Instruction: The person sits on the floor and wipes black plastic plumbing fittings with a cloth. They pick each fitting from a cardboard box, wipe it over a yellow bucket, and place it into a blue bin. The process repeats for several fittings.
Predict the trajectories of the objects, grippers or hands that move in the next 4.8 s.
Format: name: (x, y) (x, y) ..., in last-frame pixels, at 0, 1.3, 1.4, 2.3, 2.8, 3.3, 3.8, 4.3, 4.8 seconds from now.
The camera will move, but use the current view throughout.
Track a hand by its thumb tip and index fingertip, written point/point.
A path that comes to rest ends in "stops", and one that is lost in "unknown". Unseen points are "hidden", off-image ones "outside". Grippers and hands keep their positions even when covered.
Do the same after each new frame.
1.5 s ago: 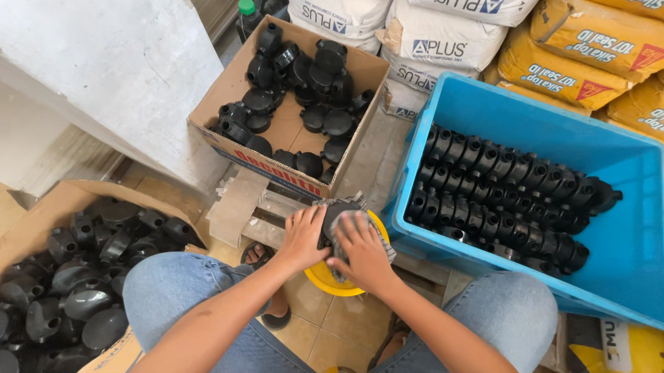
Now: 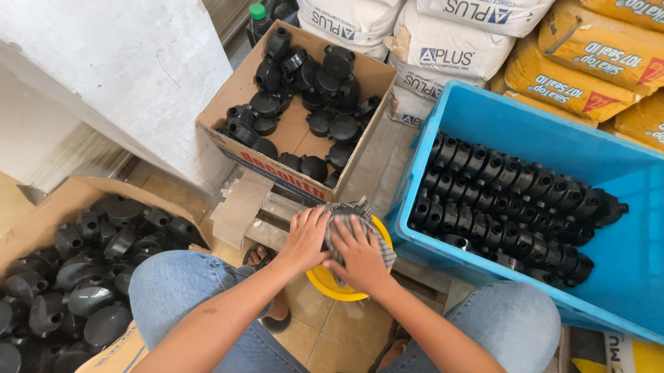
black round plastic fitting: (334, 228) (332, 225) (331, 227) (335, 232) (331, 230) (333, 229) (332, 234) (328, 231) (323, 216)
left hand: (328, 254)/(328, 214) (326, 247)/(328, 204) (328, 250)/(334, 204) (326, 247)/(336, 219) (328, 254)/(330, 218) (329, 255)/(330, 212) (330, 265)/(337, 213) (326, 259)/(323, 209) (331, 241)/(310, 190)
right hand: (322, 266)/(330, 233) (319, 261)/(335, 222) (322, 263)/(339, 222) (327, 255)/(339, 215) (335, 265)/(341, 229) (330, 265)/(350, 222) (338, 260)/(350, 217) (332, 258)/(359, 222) (335, 249)/(357, 210)

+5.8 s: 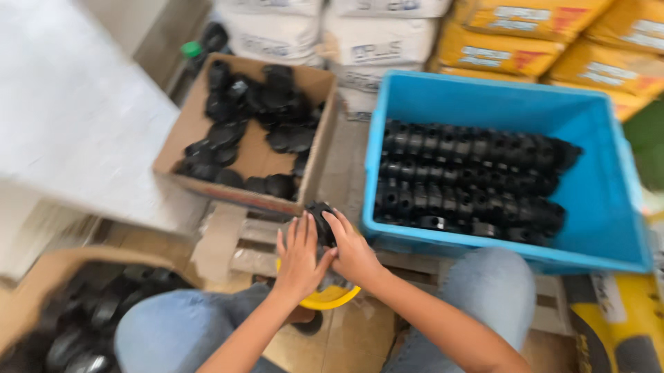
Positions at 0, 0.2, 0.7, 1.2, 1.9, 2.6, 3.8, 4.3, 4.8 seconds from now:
black round plastic fitting: (321, 223) (389, 180) (579, 181) (587, 173) (595, 170) (573, 155) (553, 163) (563, 157) (572, 160)
left hand: (336, 251)/(312, 218) (402, 215)/(382, 173) (582, 207)/(588, 170) (564, 181)/(591, 152) (555, 179)/(574, 152) (544, 175)/(564, 149) (532, 176)/(561, 151) (524, 178)/(541, 141) (507, 157)/(523, 142)
right hand: (326, 249)/(322, 212) (391, 207)/(397, 166) (575, 200)/(613, 168) (597, 186)/(629, 157) (589, 186)/(626, 160) (568, 173)/(595, 144) (569, 172)/(577, 153) (548, 183)/(575, 147) (537, 176)/(557, 143)

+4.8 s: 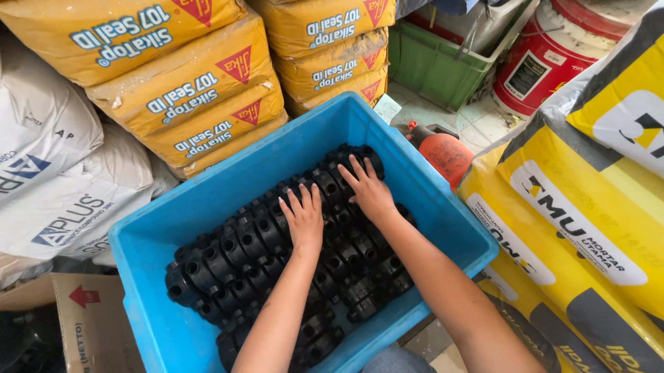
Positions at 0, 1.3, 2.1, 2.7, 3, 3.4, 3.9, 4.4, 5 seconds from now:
left hand: (314, 205)/(313, 185) (311, 194)/(301, 182) (139, 306)/(82, 285) outside outside outside outside outside outside
right hand: (352, 201)/(340, 165) (350, 198)/(338, 161) (168, 280)/(147, 226) outside outside outside outside outside outside

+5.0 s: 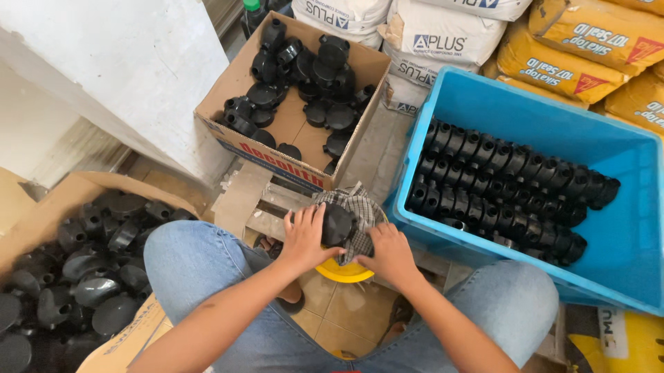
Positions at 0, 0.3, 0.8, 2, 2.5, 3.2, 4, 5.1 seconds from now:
left hand: (344, 252)/(322, 205) (338, 247)/(320, 204) (338, 249)/(324, 210) (327, 246)/(322, 205) (337, 239)/(327, 202) (337, 245)/(332, 202) (334, 242)/(322, 198) (331, 242)/(327, 199)
right hand: (360, 259)/(368, 234) (383, 232)/(387, 224) (335, 242)/(343, 211) (330, 268)/(337, 228) (326, 274)/(331, 229) (331, 253)/(334, 215) (339, 254)/(348, 213) (355, 252)/(333, 229)

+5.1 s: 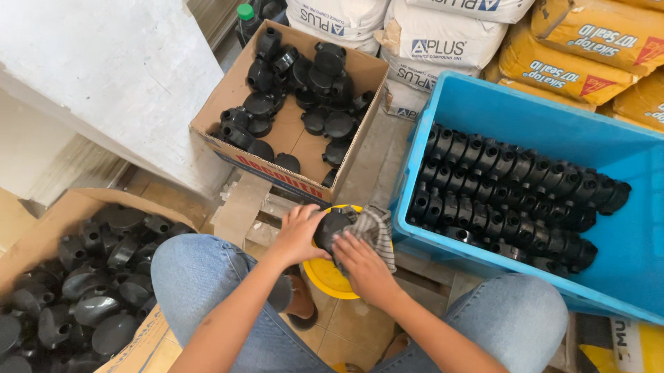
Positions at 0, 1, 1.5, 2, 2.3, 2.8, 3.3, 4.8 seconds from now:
right hand: (355, 269)/(332, 245) (351, 273)/(329, 238) (349, 272)/(332, 229) (352, 267)/(334, 224) (356, 274)/(339, 231) (354, 273)/(343, 229) (355, 271)/(344, 226) (348, 263)/(338, 218)

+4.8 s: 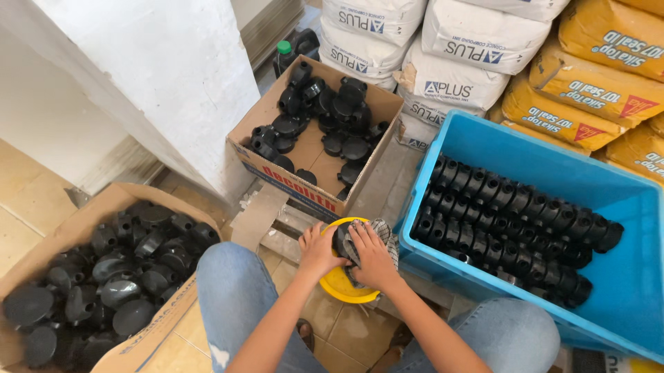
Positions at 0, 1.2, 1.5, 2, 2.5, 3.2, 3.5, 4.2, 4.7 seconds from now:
black round plastic fitting: (345, 240) (343, 241) (343, 244) (345, 241) (346, 240) (347, 241) (348, 238) (351, 249) (352, 253)
left hand: (349, 264)/(336, 228) (347, 262)/(334, 227) (344, 261)/(335, 228) (348, 263)/(336, 227) (350, 262)/(336, 227) (340, 257)/(348, 227) (338, 253)/(351, 230) (353, 266)/(348, 241) (351, 272)/(347, 251)
right hand: (355, 268)/(349, 228) (353, 265)/(345, 222) (355, 282)/(337, 244) (359, 274)/(352, 230) (359, 273)/(352, 232) (361, 264)/(356, 223) (364, 261)/(361, 223) (361, 266)/(350, 231) (363, 270)/(356, 230)

